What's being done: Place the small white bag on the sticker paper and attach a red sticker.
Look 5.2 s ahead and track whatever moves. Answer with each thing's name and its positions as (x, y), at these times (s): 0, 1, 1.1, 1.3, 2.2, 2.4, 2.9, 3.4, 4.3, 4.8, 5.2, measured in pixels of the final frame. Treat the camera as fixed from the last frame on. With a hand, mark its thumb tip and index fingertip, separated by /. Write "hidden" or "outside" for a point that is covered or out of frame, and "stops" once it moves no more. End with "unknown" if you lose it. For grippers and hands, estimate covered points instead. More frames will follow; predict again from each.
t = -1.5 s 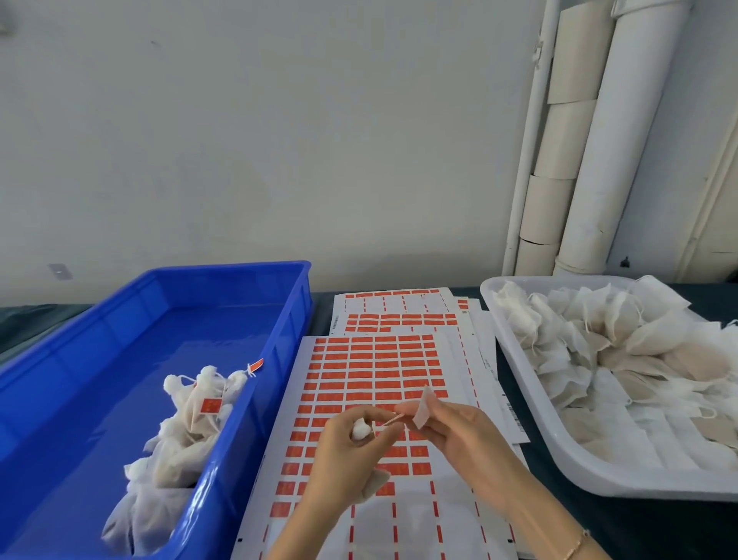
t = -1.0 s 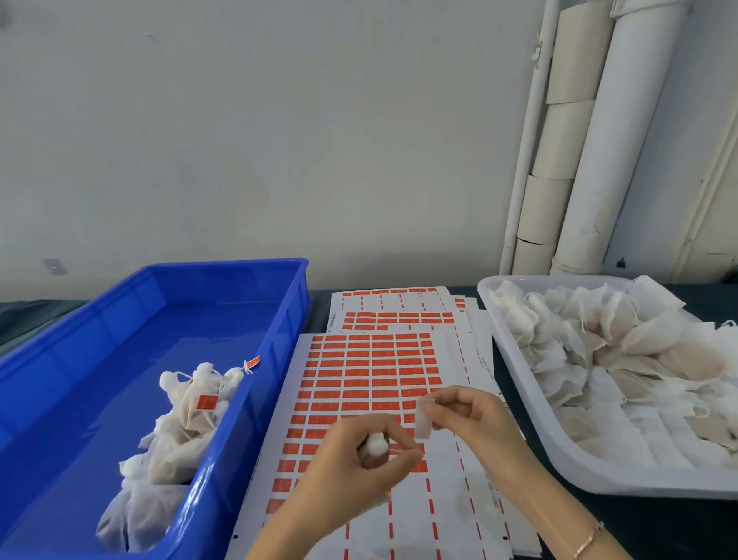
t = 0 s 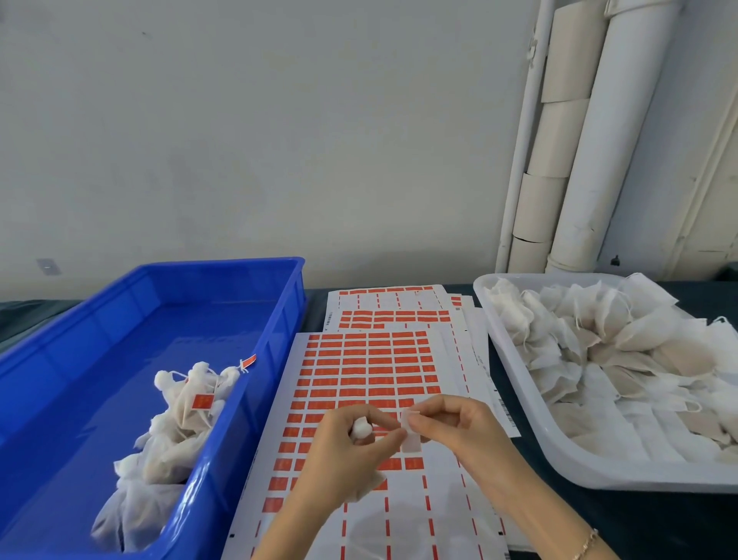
small white drawstring bag: (364, 457) (357, 478) (358, 480) (358, 476) (355, 480) (355, 481) (359, 479) (358, 471) (103, 484) hidden hidden
red sticker: (411, 430) (407, 428) (409, 429) (406, 427) (405, 436) (406, 432) (405, 432) (399, 426) (168, 427) hidden hidden
left hand: (408, 424)/(401, 426) (401, 433)/(401, 435) (400, 433)/(402, 435) (397, 426)/(396, 430) (391, 425)/(394, 433) (390, 423)/(392, 436) (393, 420)/(387, 446) (397, 417)/(396, 421) (121, 436)/(128, 432) (226, 382)/(236, 369) (511, 362)/(523, 354)
right hand: (401, 412)/(402, 410) (405, 422)/(404, 407) (406, 422)/(404, 411) (407, 420)/(401, 411) (410, 422)/(407, 418) (413, 434)/(405, 424) (418, 447)/(406, 430) (396, 423)/(396, 419) (121, 432)/(148, 434) (215, 405)/(214, 389) (501, 382)/(485, 375)

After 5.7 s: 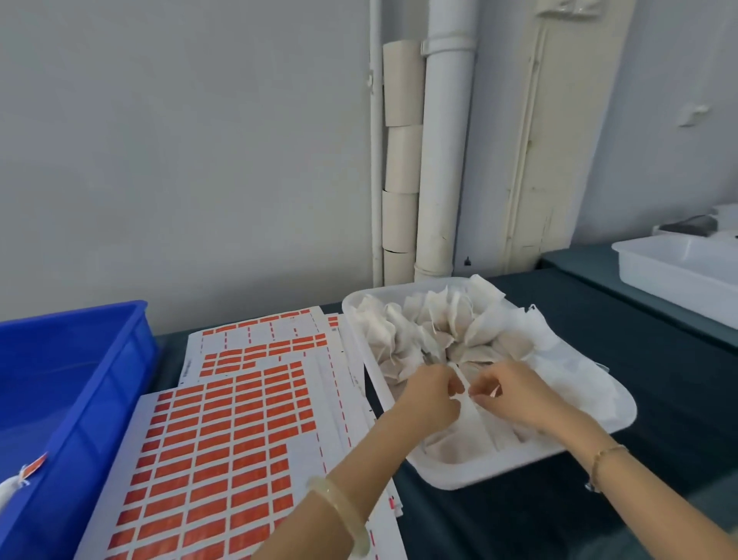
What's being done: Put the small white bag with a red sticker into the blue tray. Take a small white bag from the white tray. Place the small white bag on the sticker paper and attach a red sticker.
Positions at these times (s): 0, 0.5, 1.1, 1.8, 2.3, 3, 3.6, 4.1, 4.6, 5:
small white drawstring bag: hidden (462, 385) (417, 362) (230, 434) (238, 471) (240, 517) (242, 537) (244, 509) (224, 483) (211, 492)
left hand: (450, 395)/(459, 385) (459, 405)/(452, 390) (426, 336)/(416, 337) (256, 411)/(240, 421) (258, 455)/(224, 422) (239, 469)/(239, 469) (243, 471)/(253, 488) (252, 480)/(272, 486) (243, 482)/(238, 456) (224, 465)/(249, 454)
right hand: (474, 397)/(467, 396) (468, 404)/(473, 400) (419, 333)/(412, 329) (232, 416)/(246, 408) (239, 439)/(237, 430) (256, 458)/(250, 456) (241, 430)/(244, 425) (287, 391)/(289, 390) (261, 494)/(264, 489) (241, 472)/(236, 466)

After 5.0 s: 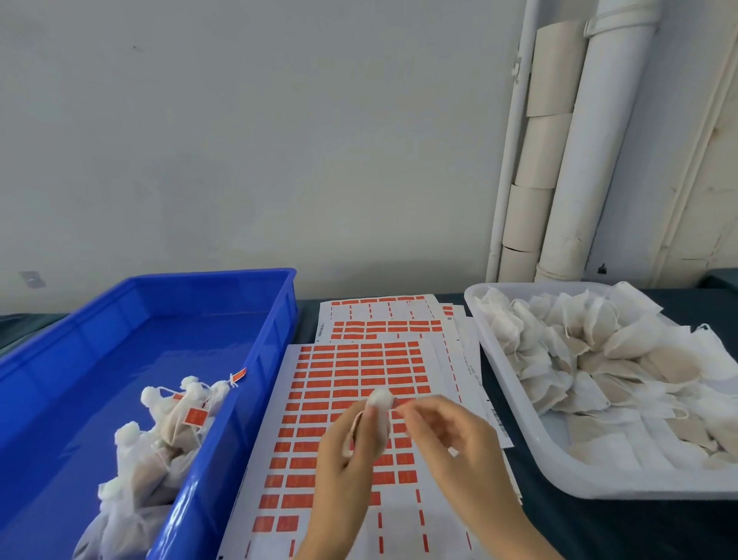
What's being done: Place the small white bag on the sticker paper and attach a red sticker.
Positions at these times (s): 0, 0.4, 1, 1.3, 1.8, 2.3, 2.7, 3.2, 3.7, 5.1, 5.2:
small white drawstring bag: (376, 423) (386, 436) (389, 444) (391, 446) (392, 447) (383, 460) (390, 477) (385, 495) (392, 463) (404, 408) (405, 408)
left hand: (386, 404)/(406, 401) (385, 409)/(383, 402) (380, 416)/(392, 417) (391, 418)/(400, 416) (392, 418)/(398, 423) (383, 425)/(383, 420) (381, 405)/(408, 422) (403, 430)/(414, 440) (387, 417)/(398, 422) (429, 397)/(423, 383) (427, 397)/(423, 384)
right hand: (402, 413)/(395, 407) (391, 412)/(396, 403) (391, 431)/(391, 426) (395, 443)/(394, 417) (398, 446)/(400, 419) (417, 404)/(422, 400) (405, 408)/(405, 393) (415, 448)/(421, 428) (427, 409)/(442, 382) (439, 385)/(423, 394) (438, 386)/(422, 396)

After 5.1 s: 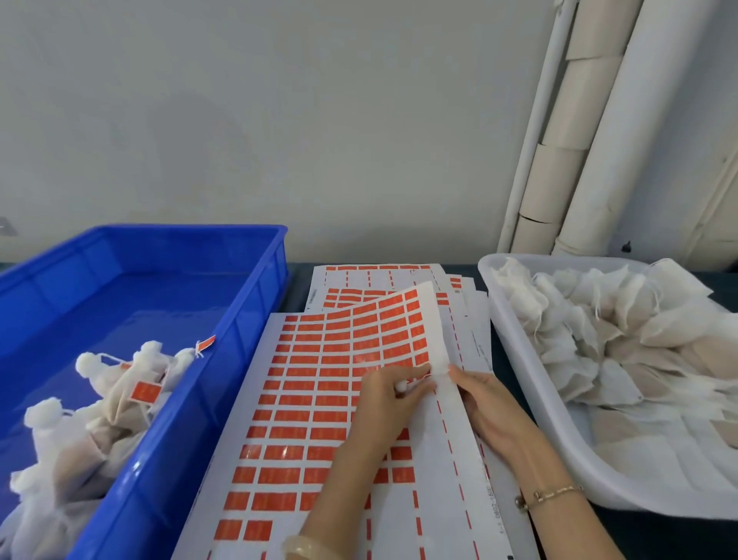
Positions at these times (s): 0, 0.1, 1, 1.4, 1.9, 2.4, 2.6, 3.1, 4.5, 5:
small white drawstring bag: (402, 389) (405, 389) (385, 376) (367, 391) (384, 400) stops
red sticker: hidden hidden (400, 362) (392, 356) (434, 373) (422, 382) (423, 380) (443, 359) (422, 370) (418, 370)
left hand: (433, 379)/(427, 362) (431, 379)/(427, 363) (407, 358)/(406, 354) (381, 346)/(381, 351) (410, 361)/(409, 370) (415, 366)/(416, 370) (411, 364)/(414, 366) (420, 375)/(422, 378) (414, 369)/(417, 372) (411, 367)/(413, 371)
right hand: (446, 365)/(426, 375) (445, 367)/(425, 377) (443, 365)/(440, 394) (442, 363)/(450, 342) (435, 359)/(442, 347) (424, 370)/(419, 359) (427, 369)/(423, 355) (448, 349)/(442, 351) (436, 345)/(433, 328) (422, 370)/(424, 361)

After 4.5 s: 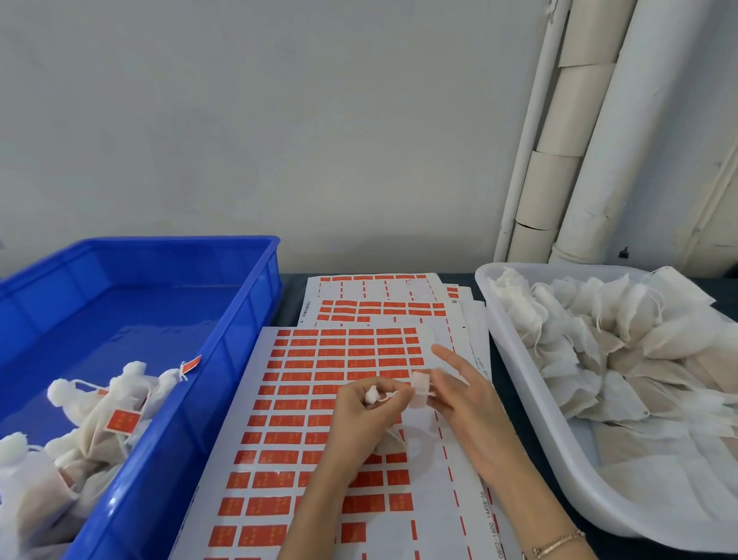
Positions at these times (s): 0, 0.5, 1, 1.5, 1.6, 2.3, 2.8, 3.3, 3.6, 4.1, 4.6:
small white drawstring bag: (383, 425) (380, 424) (383, 430) (380, 431) (378, 431) (376, 435) (381, 432) (390, 419) (382, 416) (118, 367) (100, 417)
red sticker: (420, 389) (415, 388) (418, 388) (409, 396) (407, 395) (407, 398) (408, 400) (424, 387) (414, 399) (159, 340) hidden
left hand: (411, 388)/(414, 391) (408, 385)/(410, 390) (412, 385)/(417, 393) (403, 383)/(409, 396) (401, 384)/(406, 398) (400, 380)/(400, 401) (404, 380)/(408, 396) (397, 383)/(396, 376) (387, 382)/(385, 380) (170, 304)/(177, 306) (138, 354)/(147, 346)
right hand: (433, 364)/(430, 344) (420, 389)/(422, 379) (423, 386)/(422, 378) (415, 394)/(414, 384) (414, 397)/(413, 387) (414, 414)/(403, 400) (411, 389)/(414, 387) (427, 383)/(431, 379) (412, 396)/(410, 380) (176, 337)/(168, 325) (159, 356)/(143, 359)

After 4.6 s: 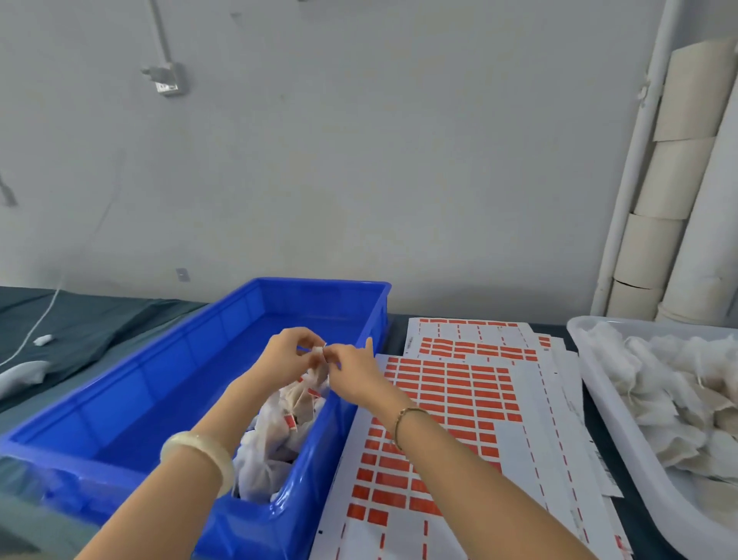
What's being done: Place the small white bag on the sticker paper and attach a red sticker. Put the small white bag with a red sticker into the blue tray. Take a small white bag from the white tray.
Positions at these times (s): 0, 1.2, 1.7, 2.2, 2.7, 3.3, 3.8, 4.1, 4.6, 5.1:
small white drawstring bag: hidden hidden (625, 369) (617, 347) (491, 439) (474, 460) (485, 465) (478, 452) (497, 470) (461, 412)
left hand: (318, 354)/(323, 350) (607, 366)/(606, 345) (610, 350)/(623, 341) (604, 317)/(596, 320) (501, 402)/(500, 411) (459, 407)/(474, 419) (495, 422)/(508, 438) (474, 417)/(489, 435) (503, 463)/(514, 465) (473, 410)/(473, 391)
right hand: (330, 357)/(318, 359) (645, 378)/(653, 367) (632, 360)/(622, 367) (626, 319)/(630, 311) (504, 413)/(500, 401) (495, 429)/(496, 413) (499, 428)/(501, 414) (513, 418)/(514, 410) (547, 407)/(549, 401) (497, 427)/(498, 419)

